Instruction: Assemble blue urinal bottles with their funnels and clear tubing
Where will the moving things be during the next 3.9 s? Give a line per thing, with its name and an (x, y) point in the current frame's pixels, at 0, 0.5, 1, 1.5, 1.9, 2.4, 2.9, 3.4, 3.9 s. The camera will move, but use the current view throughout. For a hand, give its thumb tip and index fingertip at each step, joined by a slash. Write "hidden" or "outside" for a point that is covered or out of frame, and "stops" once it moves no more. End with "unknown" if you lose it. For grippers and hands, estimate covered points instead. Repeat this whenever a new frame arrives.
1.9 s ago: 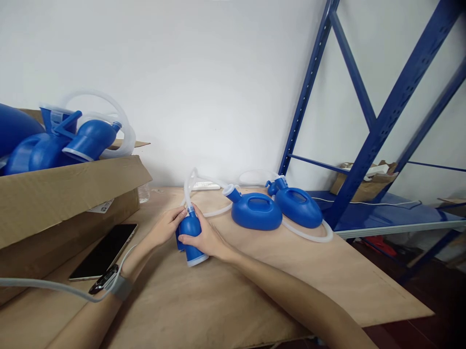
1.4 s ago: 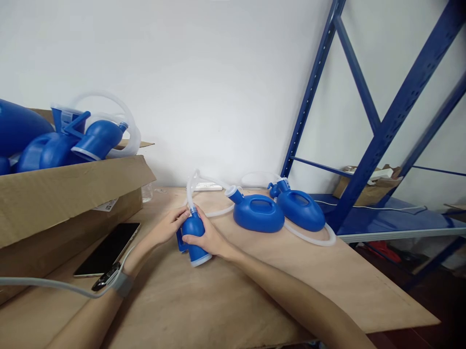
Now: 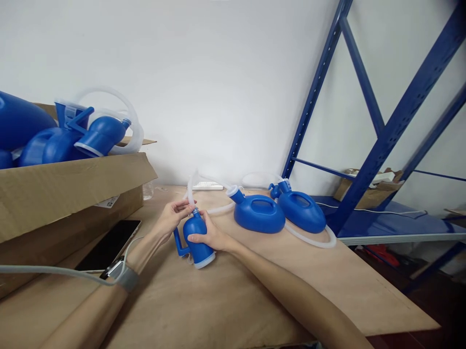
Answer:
blue funnel with handle: (197, 240) (200, 214) (191, 207) (190, 209) (187, 210) (192, 196) stops
blue urinal bottle: (259, 214) (259, 214) (254, 216) (248, 213) (244, 212) (246, 202) (239, 196) stops
clear tube with cap: (192, 178) (209, 174) (207, 177) (213, 167) (212, 174) (222, 186) stops
blue urinal bottle: (301, 210) (301, 210) (301, 210) (301, 210) (301, 210) (301, 210) (301, 210) (307, 226) (322, 262)
clear tube with cap: (317, 243) (317, 243) (317, 243) (317, 243) (317, 243) (317, 243) (317, 243) (299, 245) (307, 283)
left hand: (198, 205)/(197, 203) (202, 219)/(195, 204) (191, 212)/(180, 200) (177, 215)/(179, 203) (179, 217)/(174, 197) (194, 227)/(195, 225) (194, 227)/(196, 223) (195, 228)/(197, 219) (195, 227)/(197, 219)
right hand: (186, 240)/(193, 215) (208, 207)/(209, 201) (234, 195)/(239, 189) (234, 203)/(234, 199) (232, 214)/(231, 194) (224, 201)/(230, 184) (262, 185)/(269, 173) (285, 213)/(288, 194) (295, 231)/(298, 210)

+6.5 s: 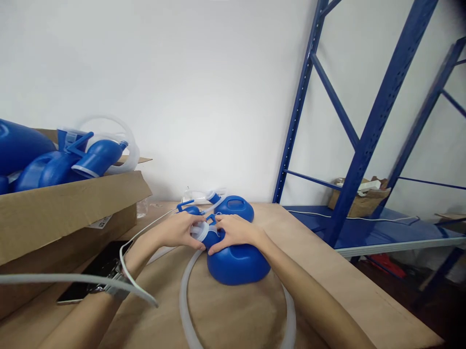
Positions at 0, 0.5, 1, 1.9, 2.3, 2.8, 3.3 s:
clear tube with cap: (185, 305) (189, 306) (193, 305) (196, 306) stops
left hand: (206, 246)/(206, 228) (204, 239)/(214, 217) (210, 237)/(220, 228) (199, 248)/(206, 224) (212, 242)/(199, 251) stops
right hand: (208, 255)/(218, 238) (209, 256)/(220, 239) (209, 255)/(209, 236) (209, 247)/(210, 243) (209, 247)/(202, 229) (210, 247)/(210, 243) (219, 218)/(219, 208)

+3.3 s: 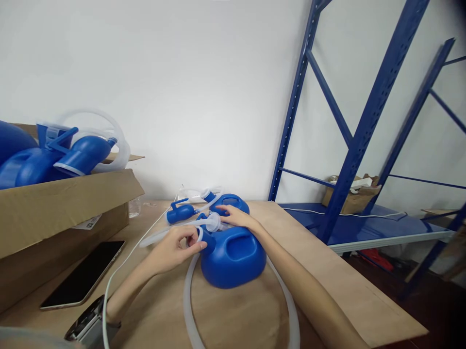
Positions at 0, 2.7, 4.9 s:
blue urinal bottle: (233, 258) (283, 234) (282, 238)
blue funnel with handle: (207, 217) (207, 217) (213, 250)
clear tube with cap: (188, 305) (188, 305) (252, 315)
left hand: (207, 241)/(192, 250) (183, 252)/(196, 241) (189, 258)/(199, 261)
right hand: (214, 218)/(214, 207) (270, 217)/(264, 208) (216, 268)/(206, 240)

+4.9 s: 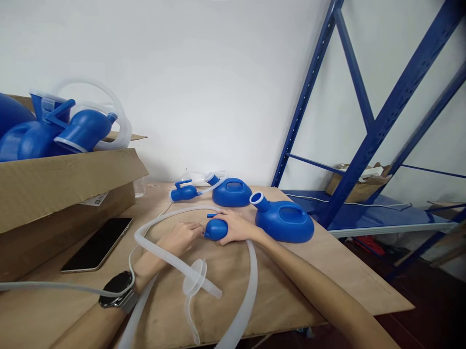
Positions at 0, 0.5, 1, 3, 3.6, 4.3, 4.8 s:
clear tube with cap: (252, 286) (246, 282) (251, 285) hidden hidden (243, 290) (237, 286)
left hand: (193, 235)/(202, 238) (194, 236)/(200, 240) (205, 230)/(203, 235) unknown
right hand: (218, 245)/(209, 220) (218, 241)/(210, 219) (218, 245)/(207, 219) (217, 247)/(207, 221) (216, 243)/(206, 221) (218, 239)/(214, 212) (220, 235)/(216, 215)

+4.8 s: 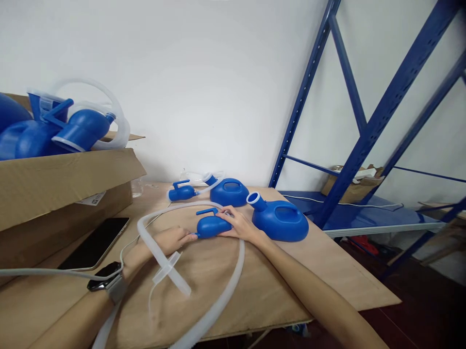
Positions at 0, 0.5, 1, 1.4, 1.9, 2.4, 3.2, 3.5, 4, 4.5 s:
blue funnel with handle: (213, 226) (212, 215) (199, 230) (181, 218) (193, 221) (193, 226) (192, 222) (195, 222) (196, 218) (198, 218)
clear funnel lid with strap: hidden hidden (216, 232) (199, 220) (211, 223) (211, 227) (219, 235) stops
right hand: (217, 234)/(213, 214) (216, 224)/(217, 205) (202, 247)/(202, 216) (209, 226)/(210, 221) (208, 231)/(208, 234) (209, 234)/(209, 237) (218, 218)/(217, 228) (213, 219)/(210, 224) (218, 211)/(214, 215) (214, 208)/(214, 206)

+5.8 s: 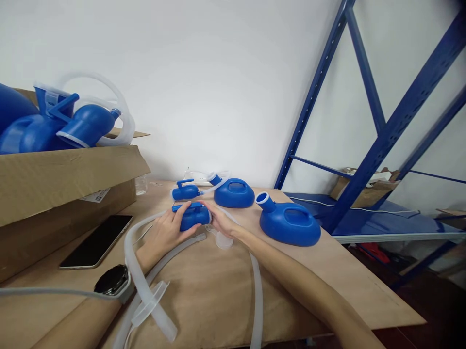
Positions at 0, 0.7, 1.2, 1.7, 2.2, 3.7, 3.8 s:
blue funnel with handle: (194, 216) (195, 215) (195, 217) (197, 223) stops
clear funnel lid with strap: (224, 239) (223, 212) (211, 213) (215, 223) stops
left hand: (196, 223)/(186, 202) (196, 216)/(186, 198) (197, 221)/(186, 200) (199, 228)/(193, 206) (200, 231)/(195, 209) stops
right hand: (203, 202)/(194, 200) (222, 211)/(220, 198) (205, 218)/(205, 199) (211, 204)/(205, 210) (209, 210)/(212, 212) (207, 212)/(204, 207) (206, 213)/(204, 208)

